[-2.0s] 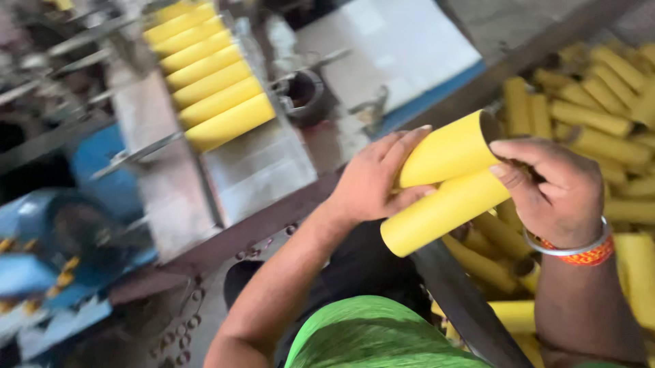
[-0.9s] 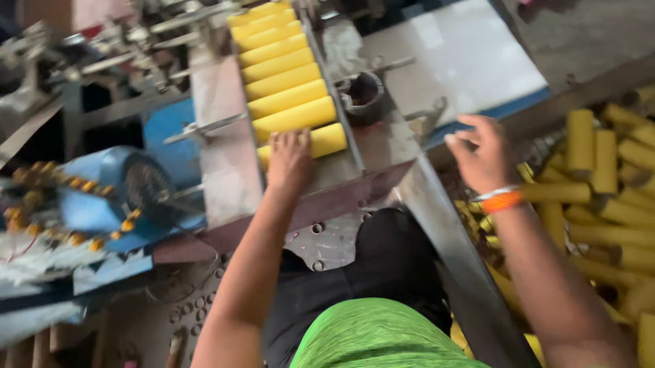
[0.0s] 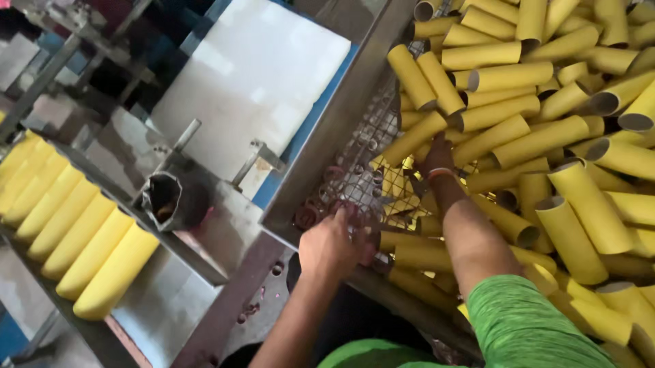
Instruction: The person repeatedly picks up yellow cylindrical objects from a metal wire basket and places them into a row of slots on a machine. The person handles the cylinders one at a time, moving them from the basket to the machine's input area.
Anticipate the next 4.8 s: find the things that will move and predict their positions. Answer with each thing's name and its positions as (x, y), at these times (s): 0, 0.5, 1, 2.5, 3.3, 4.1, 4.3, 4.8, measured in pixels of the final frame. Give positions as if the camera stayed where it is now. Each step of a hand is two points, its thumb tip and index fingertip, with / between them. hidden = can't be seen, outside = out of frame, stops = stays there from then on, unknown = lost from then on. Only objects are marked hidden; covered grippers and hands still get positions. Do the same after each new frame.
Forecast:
yellow cardboard tube: (412, 139) (411, 129) (348, 188) (109, 303) (67, 270) stops
yellow cardboard tube: hidden hidden hidden hidden hidden (332, 191) (242, 250) (138, 254)
yellow cardboard tube: hidden hidden hidden hidden hidden (377, 201) (309, 269) (189, 246)
left hand: (365, 226)/(348, 213) (368, 224)/(350, 215) (363, 233)/(326, 184) (194, 280)/(155, 260) (342, 250)/(328, 247) (291, 291)/(244, 247) (250, 302)/(183, 238) (136, 276)/(97, 263)
right hand: (412, 161)/(440, 127) (424, 128)/(430, 108) (373, 185)/(377, 163) (414, 164)/(420, 151) (366, 166)/(358, 163) (355, 180)/(343, 158) (267, 251)/(243, 232) (141, 243)/(121, 236)

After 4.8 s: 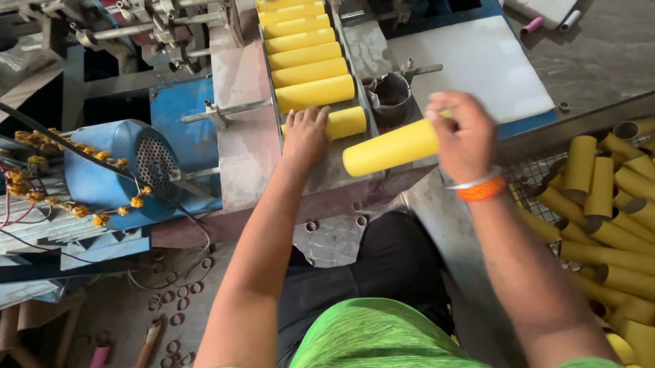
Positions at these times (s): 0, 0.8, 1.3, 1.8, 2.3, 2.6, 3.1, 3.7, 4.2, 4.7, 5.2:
yellow cardboard tube: (327, 125) (305, 84) (305, 84) (305, 84) (305, 84) (305, 84) (305, 84) hidden hidden hidden hidden
yellow cardboard tube: (394, 148) (317, 108) (317, 108) (317, 108) (317, 108) (317, 108) (317, 108) (317, 108) hidden hidden hidden
yellow cardboard tube: hidden hidden hidden hidden (528, 228) (484, 145) (327, 130) (320, 92) stops
yellow cardboard tube: hidden hidden hidden hidden (541, 255) (503, 196) (338, 149) (325, 115) stops
yellow cardboard tube: hidden (539, 213) (539, 213) (539, 213) (539, 213) (539, 213) (539, 213) (539, 213) (539, 213) (523, 193) (498, 161)
left hand: (330, 135)/(329, 105) (455, 214)/(470, 182) (504, 228)/(484, 213) (506, 223)/(488, 208) (512, 240)/(529, 185) (502, 186)/(495, 114) (336, 174)/(334, 117) (518, 230)/(525, 195) (512, 226)/(495, 211) (508, 224)/(493, 210) (509, 252)/(532, 156)
right hand: (432, 115)/(437, 100) (522, 234)/(525, 223) (481, 262)/(486, 243) (447, 255)/(453, 247) (543, 232)/(546, 220) (535, 163)/(544, 150) (400, 142)/(412, 128) (507, 267)/(516, 253) (505, 256)/(513, 236) (523, 211)/(530, 207) (568, 189)/(564, 178)

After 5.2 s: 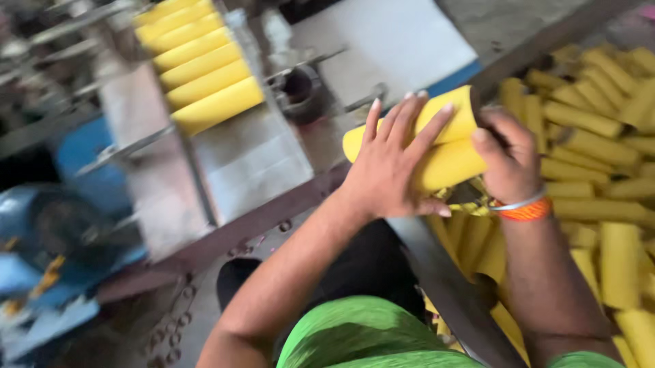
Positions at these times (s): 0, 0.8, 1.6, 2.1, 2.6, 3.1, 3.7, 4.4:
yellow cardboard tube: (414, 123) (247, 127) (212, 97) (212, 97) (212, 97) (212, 97) hidden hidden
yellow cardboard tube: (442, 166) (264, 149) (222, 116) (222, 116) (222, 116) (222, 116) (222, 116) hidden
yellow cardboard tube: hidden hidden hidden (426, 134) (251, 150) (222, 135) (219, 118) (219, 118)
yellow cardboard tube: hidden hidden hidden (440, 186) (269, 172) (240, 155) (229, 136) (229, 136)
left hand: (438, 212)/(429, 113) (272, 175)/(258, 118) (455, 223)/(454, 190) (434, 220)/(415, 124) (275, 192)/(254, 131) (292, 167)/(284, 113) (313, 176)/(322, 134) (349, 214)/(319, 133)
right hand: (477, 134)/(473, 124) (460, 151)/(465, 144) (468, 239)/(466, 226) (482, 146)/(488, 125) (301, 134)/(301, 127) (477, 228)/(483, 213) (442, 238)/(435, 226) (393, 121)/(395, 102)

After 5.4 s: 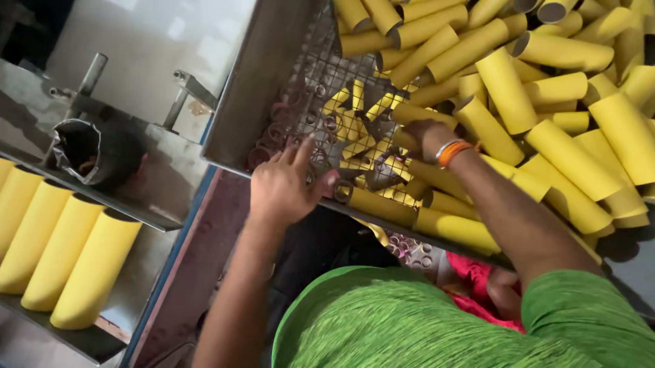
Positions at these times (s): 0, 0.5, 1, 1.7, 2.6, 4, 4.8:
yellow cardboard tube: hidden hidden hidden (67, 278) (44, 277) outside outside
yellow cardboard tube: hidden hidden hidden (58, 164) outside (15, 258) (15, 258)
yellow cardboard tube: hidden hidden hidden hidden hidden (334, 116) (309, 160)
left hand: (334, 179)/(308, 135) (324, 171)/(300, 149) (322, 174)/(301, 142) (105, 271)/(44, 254) (118, 259)/(50, 264) (282, 151)/(261, 146) (282, 168)/(246, 137)
right hand: (409, 151)/(404, 131) (368, 128)/(362, 118) (378, 114)/(385, 110) (21, 140)/outside outside (349, 126)/(339, 93) (319, 127)/(308, 127)

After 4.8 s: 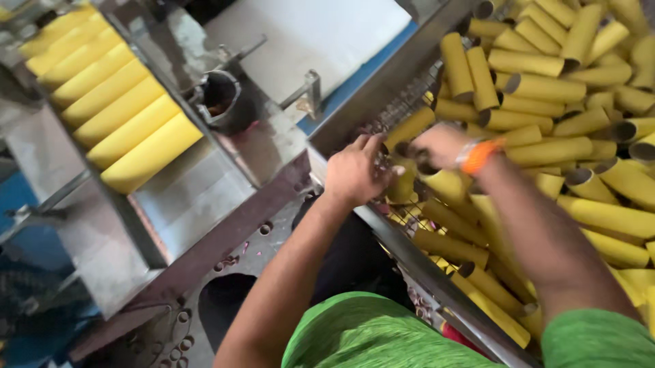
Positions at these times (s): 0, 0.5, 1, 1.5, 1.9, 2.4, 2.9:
yellow cardboard tube: (402, 179) (219, 146) (178, 169) (162, 149) stops
yellow cardboard tube: (445, 187) (263, 158) (205, 189) (180, 172) stops
yellow cardboard tube: (409, 128) (409, 128) (409, 128) (409, 128) (406, 145) (418, 156) (421, 212)
yellow cardboard tube: hidden hidden hidden hidden hidden (446, 207) (448, 225)
left hand: (401, 170)/(381, 134) (282, 190)/(220, 117) (217, 215)/(179, 165) (396, 161)/(385, 146) (396, 161)/(382, 153) (392, 162)/(378, 156) (389, 173)/(385, 149)
right hand: (423, 156)/(412, 152) (290, 122)/(268, 114) (366, 115)/(362, 107) (423, 140)/(438, 125) (409, 136)/(424, 117) (415, 172)/(400, 161) (426, 172)/(426, 177)

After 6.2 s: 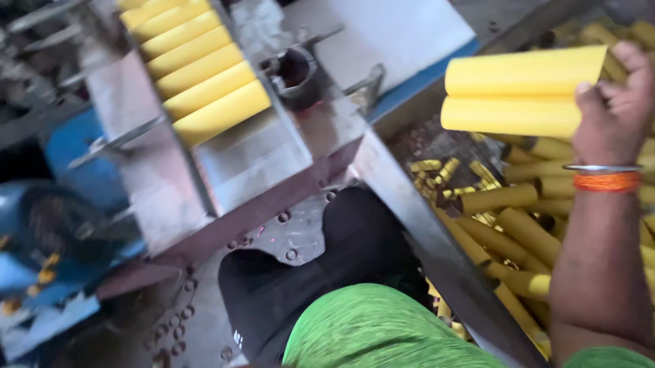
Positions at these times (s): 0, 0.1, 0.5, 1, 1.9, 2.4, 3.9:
yellow cardboard tube: (524, 72) (449, 61) (248, 135) (247, 108) (247, 108) (247, 108) hidden
yellow cardboard tube: (514, 116) (449, 107) (270, 153) (248, 146) (241, 118) stops
yellow cardboard tube: hidden hidden hidden hidden hidden (575, 236) (262, 151)
right hand: (558, 100)/(581, 69) (508, 78)/(530, 43) (297, 115)/(299, 108) (516, 174)/(523, 168) (516, 226)/(540, 225) (525, 236)/(536, 226) (355, 117)/(365, 87)

